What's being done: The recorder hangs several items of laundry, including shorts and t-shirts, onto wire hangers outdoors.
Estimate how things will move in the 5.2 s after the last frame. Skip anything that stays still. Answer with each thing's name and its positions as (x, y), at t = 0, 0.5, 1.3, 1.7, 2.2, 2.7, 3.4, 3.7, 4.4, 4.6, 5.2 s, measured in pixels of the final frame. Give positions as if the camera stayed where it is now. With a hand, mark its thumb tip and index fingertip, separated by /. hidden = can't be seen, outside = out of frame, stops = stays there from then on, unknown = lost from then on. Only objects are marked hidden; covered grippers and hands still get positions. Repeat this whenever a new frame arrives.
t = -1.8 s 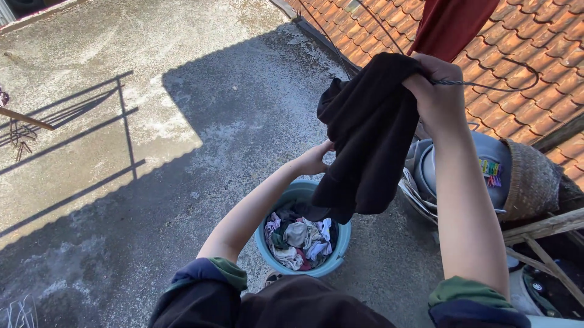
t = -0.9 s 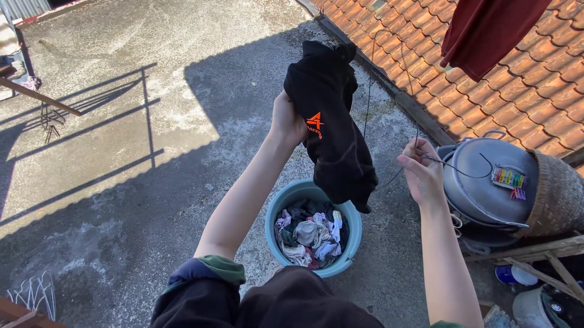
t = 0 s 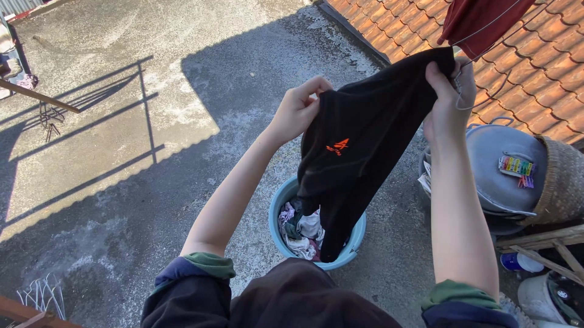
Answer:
black long-sleeve shirt with orange logo: (360, 146) (355, 178) (360, 166) (348, 162) (320, 162) (331, 164) (337, 158) (355, 170) (370, 183) (368, 179) (364, 170)
wire hanger: (474, 64) (380, 84) (437, 80) (430, 100) (474, 94) (439, 84) (398, 134) (387, 151) (414, 147) (426, 143) (433, 135)
left hand: (325, 102)/(329, 100) (346, 131)/(357, 141) (329, 164)/(337, 161) (315, 142)/(334, 124) (325, 125)/(352, 98) (328, 129)/(360, 100) (294, 93)/(310, 68) (290, 108)/(313, 94) (327, 137)/(333, 105) (308, 149)/(315, 138) (307, 135)/(321, 124)
right hand: (426, 68)/(443, 71) (367, 118)/(393, 111) (410, 107)/(442, 105) (407, 129)/(424, 129) (540, 93)/(491, 88) (484, 74)/(462, 87) (411, 129)/(406, 146) (396, 150)/(396, 161) (419, 137)/(418, 151) (440, 136)/(435, 150) (451, 129)/(446, 137)

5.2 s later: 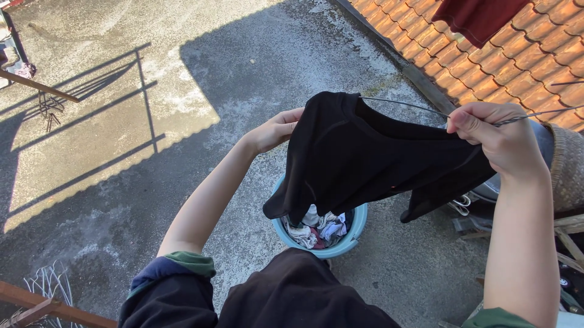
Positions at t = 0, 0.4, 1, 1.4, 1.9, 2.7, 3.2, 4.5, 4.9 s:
black long-sleeve shirt with orange logo: (365, 159) (372, 155) (348, 156) (350, 161) (370, 152) (371, 148) (356, 169) (335, 123) (293, 127)
wire hanger: (438, 123) (450, 119) (424, 141) (428, 122) (441, 116) (456, 109) (430, 134) (353, 43) (306, 52)
left hand: (307, 123)/(321, 112) (298, 128)/(301, 127) (264, 71)/(273, 78) (291, 100)/(299, 101) (296, 120)/(299, 106) (300, 123)/(307, 113) (281, 90)/(291, 90) (270, 42)/(263, 34) (194, 74)/(187, 81)
right hand: (457, 117)/(451, 126) (476, 113)/(468, 127) (444, 145)/(438, 147) (446, 121)/(440, 133) (461, 106)/(456, 122) (479, 102)/(473, 122) (448, 131)/(445, 138) (437, 71)/(444, 60) (352, 64)/(381, 55)

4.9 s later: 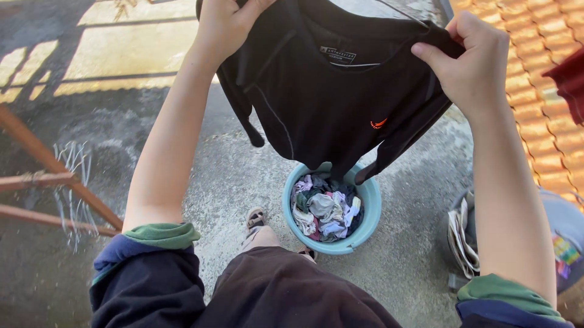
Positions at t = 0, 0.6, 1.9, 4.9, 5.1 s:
black long-sleeve shirt with orange logo: (328, 91) (203, 111) (116, 21) outside outside
wire hanger: (374, 18) (168, 25) outside hidden hidden
left hand: outside/(253, 6) (89, 39)/(86, 34) outside unknown
right hand: (417, 50)/(451, 52) (251, 48)/(265, 33) outside outside outside

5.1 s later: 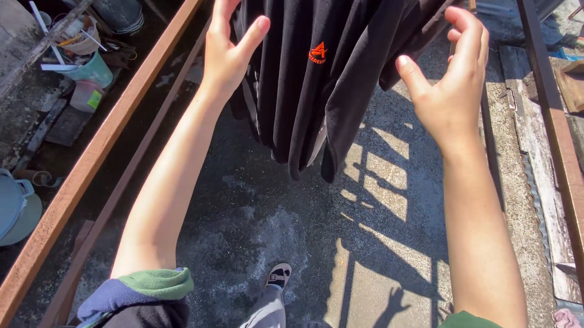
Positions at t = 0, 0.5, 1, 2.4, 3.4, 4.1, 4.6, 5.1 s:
left hand: (263, 22)/outside (339, 153)/(318, 80) (317, 240)/(297, 159) outside outside outside (29, 125)/(67, 111) (107, 215)/(118, 219)
right hand: (407, 67)/(452, 19) (376, 147)/(412, 96) (324, 226)/(343, 168) outside outside (5, 134)/(46, 108) (47, 191)/(82, 197) (91, 275)/(104, 289)

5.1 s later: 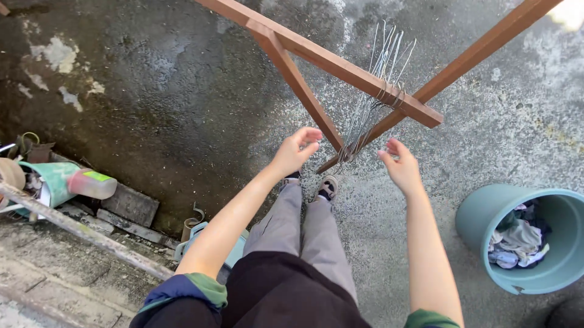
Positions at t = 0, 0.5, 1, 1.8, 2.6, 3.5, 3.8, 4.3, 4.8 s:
wire hanger: (388, 96) (398, 100) (405, 113) (436, 150) (494, 250) outside outside outside outside
left hand: (317, 145)/(319, 133) (371, 128)/(363, 112) (380, 122)/(376, 115) (389, 131)/(379, 121) (413, 158)/(417, 135) (573, 277)/(568, 272) outside outside (552, 202)/(555, 195)
right hand: (380, 152)/(391, 139) (381, 123)/(381, 119) (388, 138)/(387, 136) (427, 192)/(428, 190) (479, 263)/(474, 258) outside outside outside outside

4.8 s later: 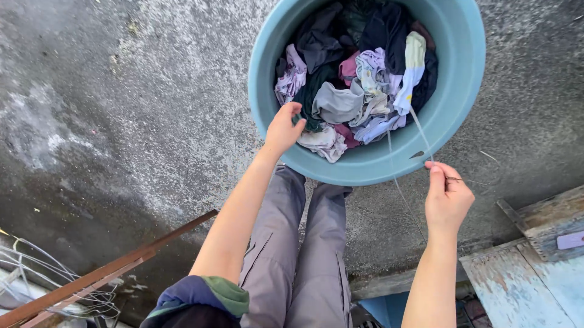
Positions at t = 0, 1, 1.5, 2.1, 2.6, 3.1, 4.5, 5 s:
wire hanger: (415, 169) (396, 113) (410, 141) (416, 201) (465, 222) outside hidden hidden
pink shirt: (349, 67) (333, 68) (347, 90) (328, 153) (322, 209) hidden hidden hidden
left hand: (305, 120)/(300, 106) (338, 89)/(336, 83) (340, 122)/(335, 122) (306, 187)/(308, 194) (324, 291)/(317, 295) unknown
right hand: (435, 168)/(429, 164) (411, 121)/(407, 117) (412, 142)/(409, 137) (422, 189)/(419, 187) (500, 230)/(483, 218) outside unknown

